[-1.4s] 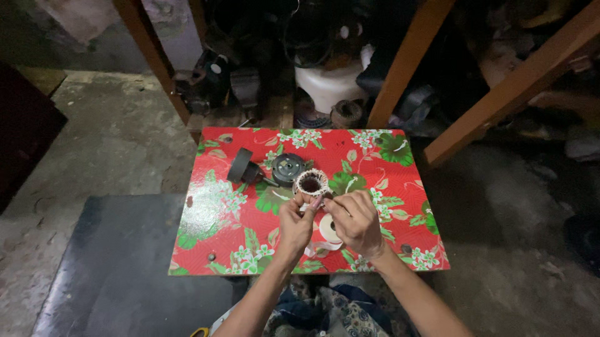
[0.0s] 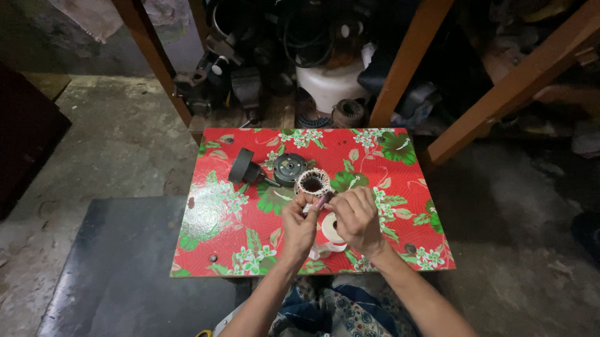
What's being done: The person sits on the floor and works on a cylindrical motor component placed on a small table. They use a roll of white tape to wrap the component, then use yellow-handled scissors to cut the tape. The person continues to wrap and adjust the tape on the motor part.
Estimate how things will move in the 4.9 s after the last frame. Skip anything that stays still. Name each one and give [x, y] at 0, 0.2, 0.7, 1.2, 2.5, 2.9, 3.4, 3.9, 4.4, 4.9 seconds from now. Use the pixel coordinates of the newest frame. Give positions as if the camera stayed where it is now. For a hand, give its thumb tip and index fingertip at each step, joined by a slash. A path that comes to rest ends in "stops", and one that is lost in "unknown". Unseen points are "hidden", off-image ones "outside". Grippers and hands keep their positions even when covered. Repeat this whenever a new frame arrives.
roll of white tape: [333, 227] [333, 227] [333, 227] [333, 227] [333, 227] [333, 227] [344, 229] [346, 232] [262, 207] [274, 201]
long strip of white tape: [325, 248] [326, 248] [328, 245] [325, 244] [328, 245] [351, 188] [398, 205] [367, 197] [394, 201] [348, 194]
left hand: [320, 201]/[321, 206] [319, 199]/[320, 204] [316, 206]/[316, 208] [303, 203]/[305, 205] [322, 193]/[319, 199] [324, 200]/[331, 205] [346, 232]/[325, 218] [353, 242]/[330, 222] [264, 204]/[260, 199] [274, 191]/[279, 188]
right hand: [335, 205]/[334, 201] [330, 200]/[335, 203] [328, 207]/[336, 206] [343, 190]/[347, 186] [331, 196]/[329, 191] [382, 160]/[378, 161] [429, 144]/[421, 149] [379, 142]/[374, 147] [484, 109]/[482, 115] [354, 177]/[360, 157]

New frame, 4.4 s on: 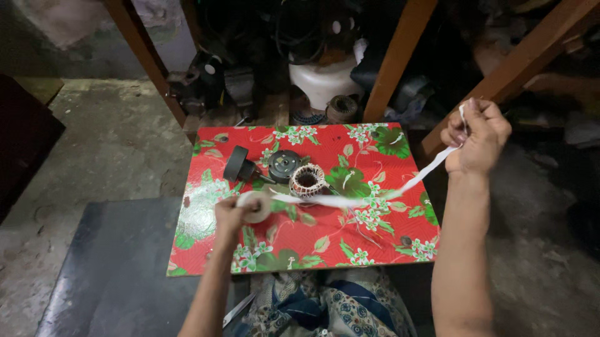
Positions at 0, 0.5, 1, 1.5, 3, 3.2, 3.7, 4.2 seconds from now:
roll of white tape: [254, 206] [264, 199] [273, 200] [231, 212] [243, 205] [253, 214] [268, 202] [276, 198]
long strip of white tape: [384, 196] [339, 190] [338, 199] [380, 154] [378, 191] [371, 190] [376, 195] [376, 195]
left hand: [256, 203]/[252, 199] [264, 190]/[269, 186] [274, 196]/[271, 182] [234, 208]/[232, 197] [242, 201]/[238, 191] [254, 209]/[248, 204] [266, 198]/[261, 194] [278, 198]/[269, 190]
right hand: [471, 100]/[469, 107] [345, 173]/[351, 153] [328, 188]/[326, 193] [427, 127]/[420, 136] [412, 136]/[410, 144] [378, 156]/[378, 163] [301, 215]/[303, 203] [289, 227]/[288, 208]

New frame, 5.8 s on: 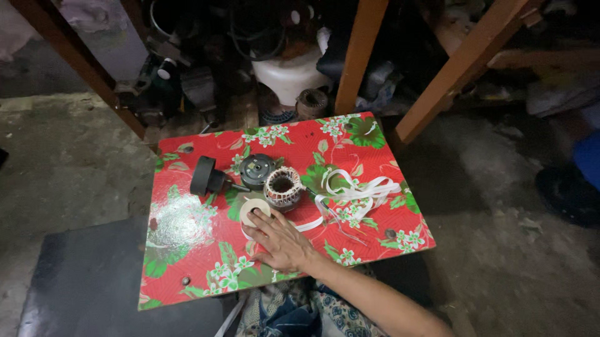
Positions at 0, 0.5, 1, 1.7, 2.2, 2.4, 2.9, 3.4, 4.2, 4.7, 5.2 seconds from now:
yellow-handled scissors: hidden hidden hidden [267, 244] [285, 244] [273, 241] [298, 258] [287, 259] [276, 251] [273, 245] [276, 244]
right hand: [253, 260]/[246, 227] [254, 259]/[249, 227] [254, 256]/[252, 223] [289, 259]/[273, 244] [283, 276]/[285, 228] [290, 281]/[286, 241] [310, 280]/[305, 259] [307, 271]/[301, 272] [293, 251]/[290, 265] [288, 251]/[284, 252] [294, 252]/[284, 251]

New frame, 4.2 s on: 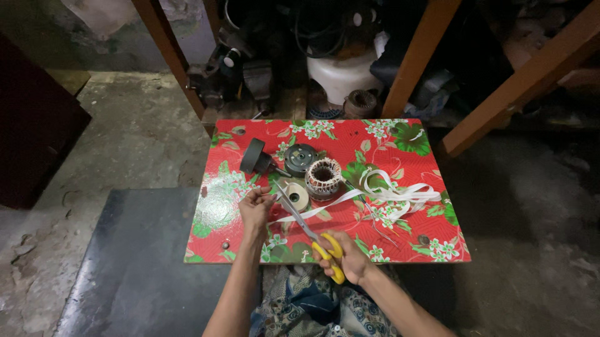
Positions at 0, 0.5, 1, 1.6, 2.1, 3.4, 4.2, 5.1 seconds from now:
yellow-handled scissors: [311, 232] [310, 225] [313, 225] [313, 225] [311, 224] [306, 221] [306, 221] [310, 229]
left hand: [274, 197]/[269, 189] [274, 196]/[274, 187] [279, 199]/[284, 183] [279, 197]/[293, 189] [286, 192]/[291, 200] [287, 196]/[294, 204] [288, 196]/[295, 203] [284, 195]/[291, 200]
right hand: [328, 235]/[323, 247] [324, 233]/[320, 234] [330, 234]/[320, 232] [329, 237]/[320, 234] [322, 237]/[322, 232] [309, 253]/[326, 239] [309, 247]/[322, 239] [324, 256]/[325, 248]

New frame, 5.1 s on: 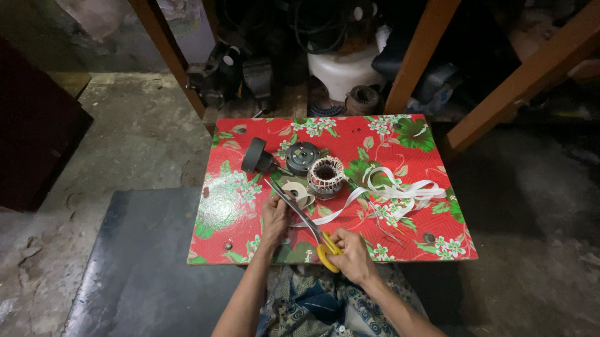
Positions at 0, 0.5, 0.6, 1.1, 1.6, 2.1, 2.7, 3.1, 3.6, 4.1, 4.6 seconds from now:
yellow-handled scissors: [312, 227] [313, 230] [314, 232] [317, 234] [316, 235] [309, 224] [304, 218] [304, 218] [301, 215] [305, 218] [319, 213]
right hand: [327, 255]/[327, 247] [323, 258]/[330, 252] [324, 261]/[335, 254] [331, 263]/[333, 255] [329, 261]/[332, 254] [313, 251]/[327, 245] [311, 244]/[323, 234] [314, 244]/[323, 235] [304, 243]/[324, 231] [313, 244]/[320, 236] [328, 240]/[339, 233]

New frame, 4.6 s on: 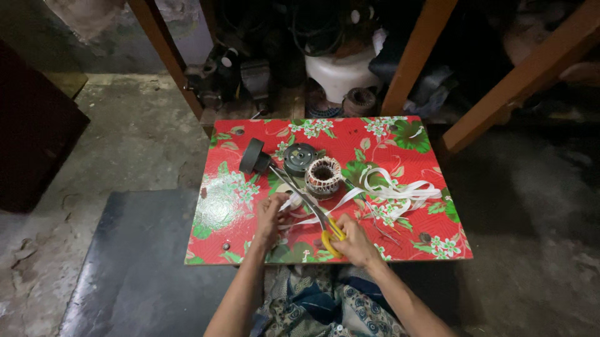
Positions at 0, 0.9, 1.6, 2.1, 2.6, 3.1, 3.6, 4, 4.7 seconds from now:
yellow-handled scissors: [317, 213] [326, 222] [332, 242] [330, 243] [323, 238] [325, 239] [325, 240] [323, 237] [320, 236]
left hand: [280, 200]/[286, 203] [290, 200]/[292, 201] [287, 195]/[290, 198] [283, 194]/[288, 197] [279, 190]/[284, 191] [284, 190]/[285, 190] [283, 189]/[285, 189] [285, 189]/[287, 188] [286, 184]/[289, 184]
right hand: [326, 240]/[336, 233] [339, 234]/[338, 236] [347, 258]/[347, 256] [344, 258]/[344, 257] [343, 258]/[340, 258] [341, 257]/[341, 257] [338, 258]/[340, 259] [334, 257]/[339, 258] [330, 255]/[333, 252]

